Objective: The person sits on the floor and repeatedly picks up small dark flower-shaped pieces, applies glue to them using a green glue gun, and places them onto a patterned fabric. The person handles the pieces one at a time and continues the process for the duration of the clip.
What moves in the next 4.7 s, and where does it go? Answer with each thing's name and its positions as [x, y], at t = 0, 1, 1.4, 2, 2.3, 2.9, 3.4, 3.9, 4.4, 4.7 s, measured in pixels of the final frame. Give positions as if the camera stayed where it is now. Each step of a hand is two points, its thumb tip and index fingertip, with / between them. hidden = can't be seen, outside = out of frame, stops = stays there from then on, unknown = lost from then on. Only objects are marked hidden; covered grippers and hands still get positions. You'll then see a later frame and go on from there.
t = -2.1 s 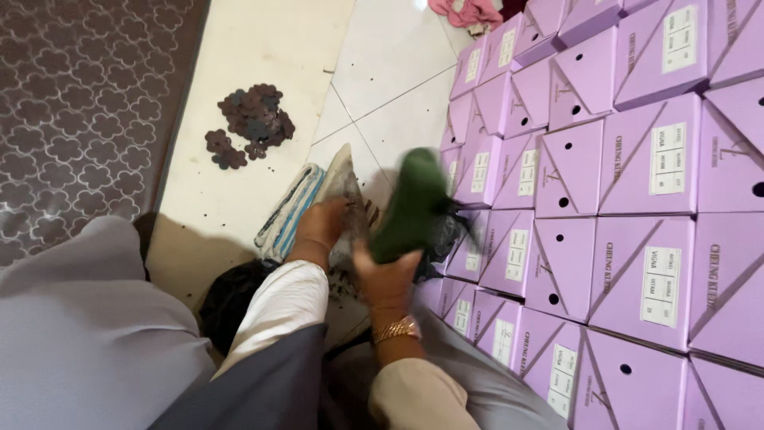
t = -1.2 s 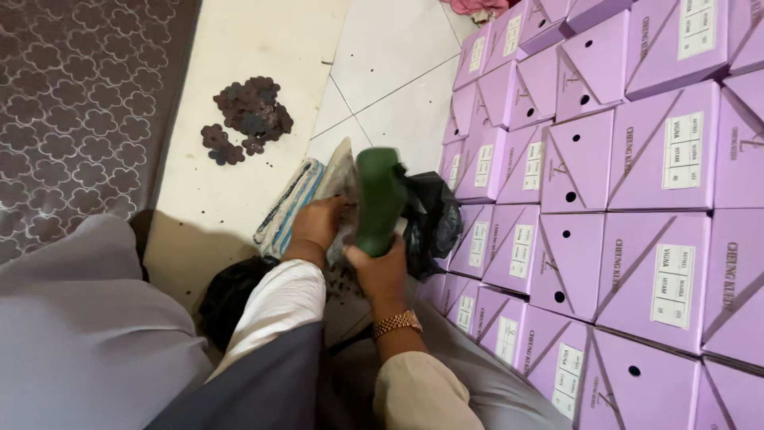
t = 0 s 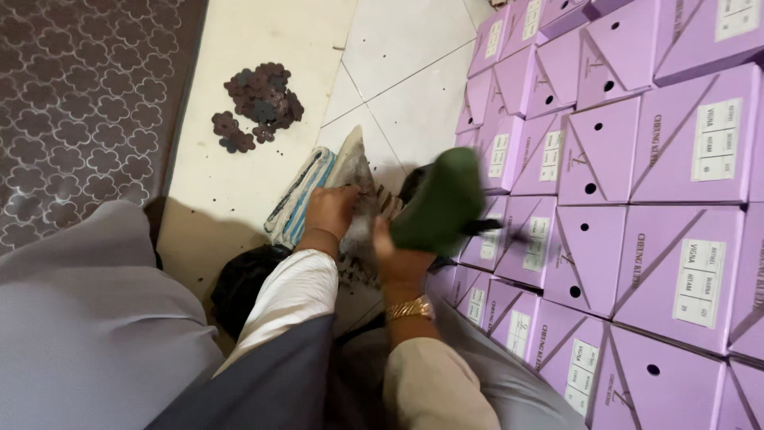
green plastic shoe last: [442, 203] [379, 198] [379, 197] [407, 196] [380, 199] [392, 199] [387, 208] [390, 205] [388, 207] [425, 181]
right hand: [373, 218]/[406, 201] [351, 240]/[378, 217] [348, 241]/[383, 212] [362, 230]/[406, 206] [352, 242]/[386, 219] [359, 242]/[395, 219] [355, 246]/[388, 222] [355, 244]/[387, 216] [354, 245]/[393, 212] [373, 216]/[418, 207]

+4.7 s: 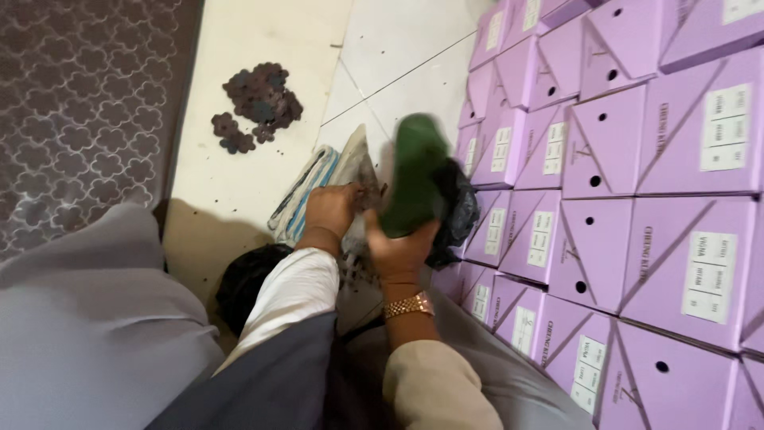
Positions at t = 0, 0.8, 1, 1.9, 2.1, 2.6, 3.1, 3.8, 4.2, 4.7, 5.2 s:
green plastic shoe last: [415, 176] [383, 202] [406, 182] [384, 198] [418, 189] [417, 215] [414, 239] stops
thin metal hole punch: hidden hidden hidden hidden hidden [362, 196] [363, 201] [365, 207] [380, 192] [382, 186] [381, 183]
dark brown flower-shaped piece: hidden hidden hidden hidden hidden [363, 193] [363, 193] [361, 193] [376, 176] [381, 170] [383, 167]
left hand: [350, 196]/[357, 191] [351, 196]/[356, 195] [353, 196]/[359, 193] [353, 196]/[359, 194] [352, 196]/[356, 194] [361, 199]/[361, 192] [351, 208]/[344, 181] [350, 195]/[350, 193] [366, 180]/[361, 171] [372, 175]/[373, 170] [374, 172]/[371, 164]
right hand: [371, 213]/[417, 203] [361, 241]/[394, 214] [370, 220]/[426, 202] [362, 239]/[397, 213] [369, 219]/[395, 197] [385, 235]/[420, 238] [381, 216]/[406, 195] [361, 212]/[367, 207] [380, 200]/[386, 201] [385, 197]/[386, 202] [388, 191]/[376, 200]

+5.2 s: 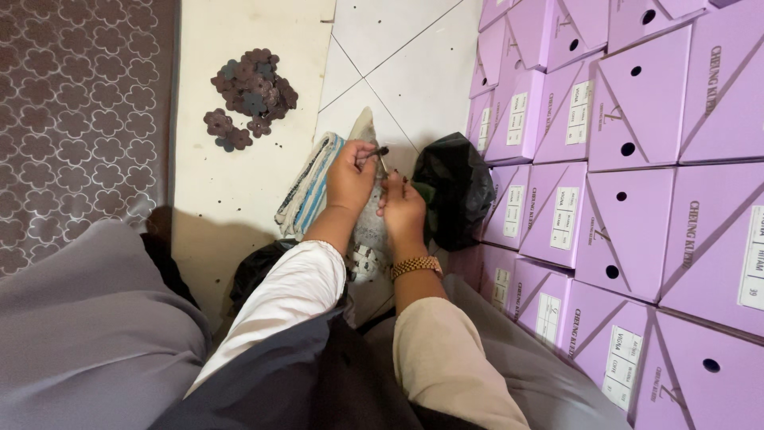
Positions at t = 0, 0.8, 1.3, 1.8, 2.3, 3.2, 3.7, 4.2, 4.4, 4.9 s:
thin metal hole punch: [383, 167] [377, 192] [371, 198] [373, 203] [388, 215] [384, 216] [388, 214] [393, 196] [388, 193] [376, 194]
dark brown flower-shaped piece: [378, 152] [339, 149] [269, 109] hidden hidden hidden hidden hidden hidden hidden
dark brown flower-shaped piece: hidden hidden hidden hidden hidden [314, 256] [327, 199] [318, 193] [305, 197] [289, 192]
triangular grey stone slab: [374, 195] [374, 195] [374, 195] [374, 195] [374, 195] [374, 195] [374, 195] [361, 190] [353, 190] [340, 195]
folded striped cloth: [309, 185] [309, 185] [309, 185] [309, 185] [309, 185] [309, 185] [309, 185] [326, 167] [316, 172] [293, 173]
left hand: [374, 156]/[370, 147] [336, 144]/[335, 139] [280, 112]/[257, 104] [319, 289]/[315, 288] [316, 278]/[314, 271] [306, 261]/[305, 246] [334, 193]/[328, 194] [322, 196]/[317, 193] [309, 195]/[302, 193] [292, 193]/[287, 188]
right hand: [392, 175]/[381, 186] [379, 199]/[380, 206] [373, 210]/[377, 213] [376, 211]/[378, 213] [385, 220]/[385, 224] [382, 220]/[381, 226] [387, 214]/[387, 217] [393, 205]/[390, 204] [387, 199]/[384, 198] [379, 197]/[377, 199]

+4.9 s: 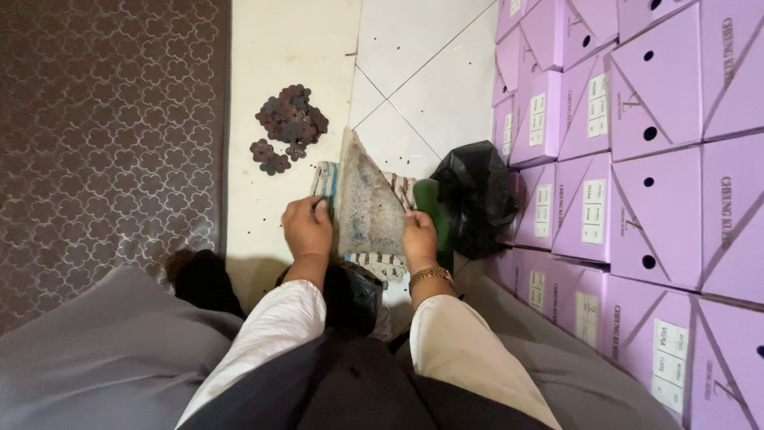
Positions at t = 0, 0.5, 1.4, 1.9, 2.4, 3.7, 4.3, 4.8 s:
thin metal hole punch: [403, 202] [407, 201] [378, 194] [379, 194] [384, 191] [370, 191] stops
dark brown flower-shaped piece: [321, 203] [354, 192] stops
left hand: [324, 205]/[320, 201] [346, 207]/[350, 191] [350, 201]/[347, 200] [355, 203]/[352, 190] [358, 195]/[353, 191] [348, 207]/[336, 191] [354, 204]/[351, 192] [314, 191]/[309, 180]
right hand: [407, 205]/[405, 207] [409, 206]/[412, 205] [388, 195]/[388, 192] [389, 193]/[390, 189] [399, 191]/[397, 187] [372, 193]/[373, 190] stops

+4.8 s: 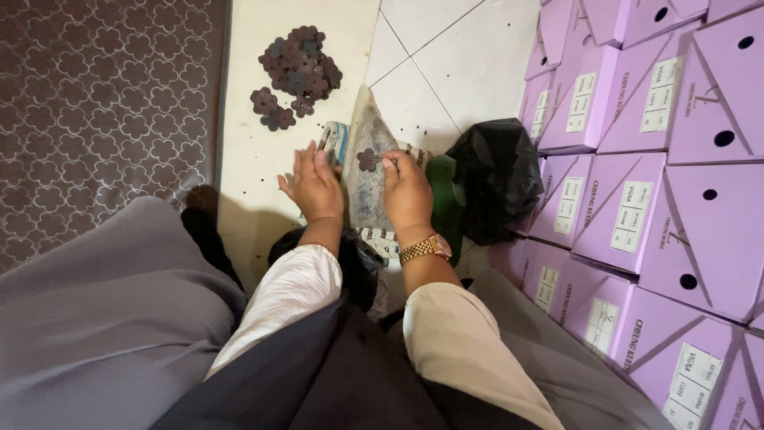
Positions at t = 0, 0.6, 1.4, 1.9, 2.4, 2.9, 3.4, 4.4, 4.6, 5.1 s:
left hand: [320, 155]/[315, 142] [303, 170]/[277, 128] [316, 149]/[323, 158] [344, 168]/[341, 158] [367, 173]/[348, 142] [358, 170]/[360, 164] [355, 173]/[341, 152] [363, 174]/[366, 165] [363, 174]/[366, 165] [361, 175]/[349, 158]

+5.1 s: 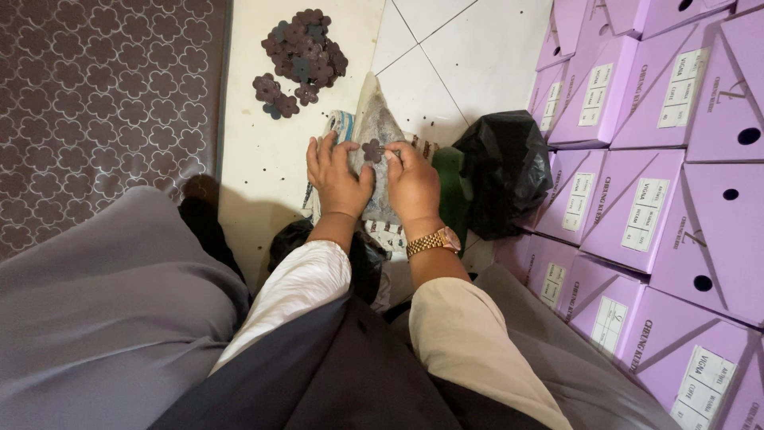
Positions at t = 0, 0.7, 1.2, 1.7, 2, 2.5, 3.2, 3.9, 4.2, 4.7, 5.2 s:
green plastic shoe last: [452, 195] [452, 195] [452, 195] [452, 195] [452, 195] [452, 195] [452, 184] [462, 166] [418, 158] [391, 166] [396, 165]
left hand: [365, 166]/[354, 149] [367, 162]/[364, 140] [370, 162]/[369, 155] [352, 169]/[337, 138] [384, 160]/[383, 139] [383, 160]/[388, 144] stops
right hand: [388, 154]/[389, 147] [388, 153]/[389, 147] [390, 155]/[392, 152] [388, 154]/[388, 150] [386, 153]/[389, 148] [384, 161]/[399, 138] [437, 206]/[468, 193] [436, 192]/[456, 185] [394, 196]/[433, 175] [373, 211]/[400, 175] [376, 206]/[409, 173]

